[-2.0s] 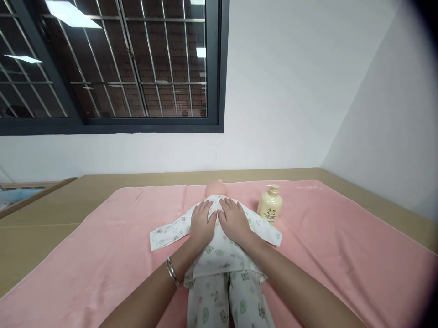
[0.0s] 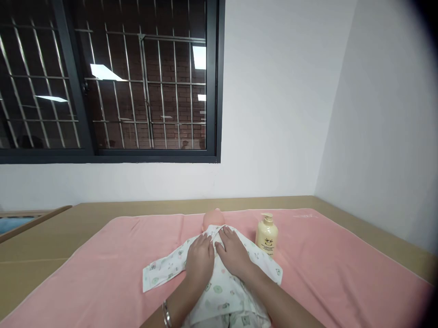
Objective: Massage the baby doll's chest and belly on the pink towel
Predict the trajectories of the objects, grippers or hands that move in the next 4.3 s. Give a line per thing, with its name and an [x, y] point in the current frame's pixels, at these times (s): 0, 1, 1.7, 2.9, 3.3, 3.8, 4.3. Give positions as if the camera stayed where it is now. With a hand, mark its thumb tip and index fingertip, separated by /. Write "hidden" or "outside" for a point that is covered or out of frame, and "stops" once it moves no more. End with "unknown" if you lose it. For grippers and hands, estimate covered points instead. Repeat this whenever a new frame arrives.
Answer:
left hand: [209, 243]/[212, 236] [209, 241]/[209, 232] [208, 240]/[211, 233] [209, 251]/[211, 240] [208, 248]/[210, 238] [207, 243]/[209, 235] [225, 216]/[238, 218]
right hand: [218, 241]/[218, 229] [217, 244]/[216, 233] [219, 245]/[216, 230] [217, 257]/[219, 237] [215, 257]/[215, 242] [229, 235]/[229, 217] [265, 213]/[264, 206]

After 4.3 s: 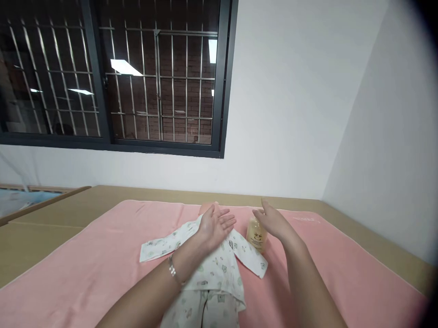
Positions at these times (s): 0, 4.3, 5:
left hand: [216, 206]/[229, 210] [128, 246]/[140, 224] [183, 197]/[189, 197]
right hand: [255, 208]/[258, 202] outside/[108, 281] [192, 236]/[188, 217]

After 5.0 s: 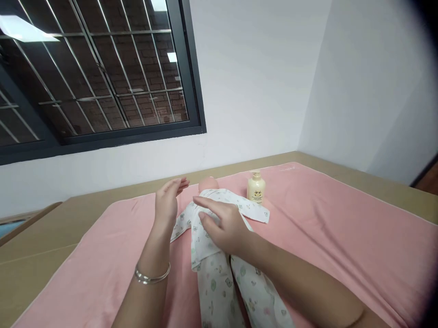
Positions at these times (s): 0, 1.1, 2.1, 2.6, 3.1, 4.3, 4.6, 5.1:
left hand: [179, 180]/[185, 179] [198, 203]/[202, 198] [199, 203]/[203, 199] [200, 205]/[202, 196] [205, 207]/[206, 198] [207, 201]/[205, 195] [209, 204]/[209, 198] [209, 204]/[209, 198]
right hand: [204, 213]/[193, 197] [208, 211]/[199, 202] [206, 216]/[198, 202] [208, 210]/[207, 199] [215, 198]/[213, 192] [212, 207]/[214, 198] [214, 201]/[215, 192] [215, 202]/[215, 192]

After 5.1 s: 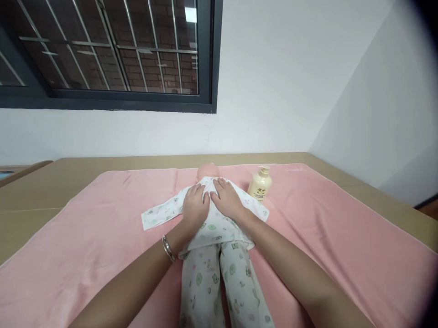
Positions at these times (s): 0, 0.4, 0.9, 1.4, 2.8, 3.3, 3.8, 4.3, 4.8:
right hand: [212, 192]/[214, 180] [211, 193]/[215, 184] [210, 195]/[214, 185] [213, 192]/[210, 184] [213, 194]/[211, 191] [212, 193]/[212, 182] [209, 199]/[209, 193] [211, 192]/[213, 184] [210, 199]/[212, 191]

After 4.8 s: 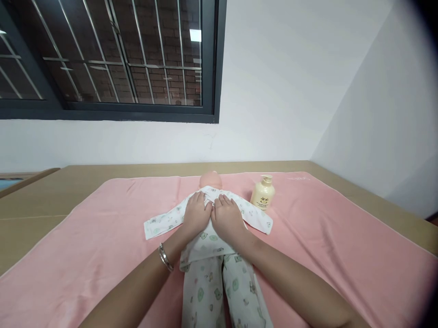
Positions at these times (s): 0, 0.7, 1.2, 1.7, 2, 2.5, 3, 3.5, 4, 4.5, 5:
right hand: [214, 208]/[215, 200] [215, 202]/[218, 193] [215, 203]/[217, 192] [217, 204]/[214, 195] [216, 202]/[215, 190] [213, 209]/[214, 200] [217, 200]/[215, 192] [217, 211]/[218, 200] [215, 205]/[214, 192] [216, 205]/[215, 192] [213, 209]/[212, 189]

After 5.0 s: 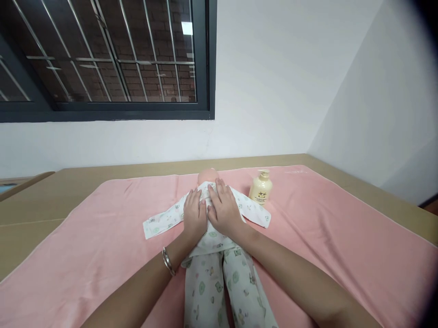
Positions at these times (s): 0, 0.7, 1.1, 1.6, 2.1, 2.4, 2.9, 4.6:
left hand: [202, 201]/[202, 190] [202, 200]/[204, 192] [208, 199]/[208, 189] [238, 168]/[248, 171] [245, 171]/[258, 175] [232, 188]/[240, 191] [193, 185]/[203, 182] unknown
right hand: [211, 206]/[209, 186] [209, 208]/[204, 194] [222, 220]/[215, 203] [267, 177]/[263, 163] [263, 169]/[261, 177] [254, 170]/[256, 171] [247, 177]/[255, 173] [187, 268]/[183, 202]

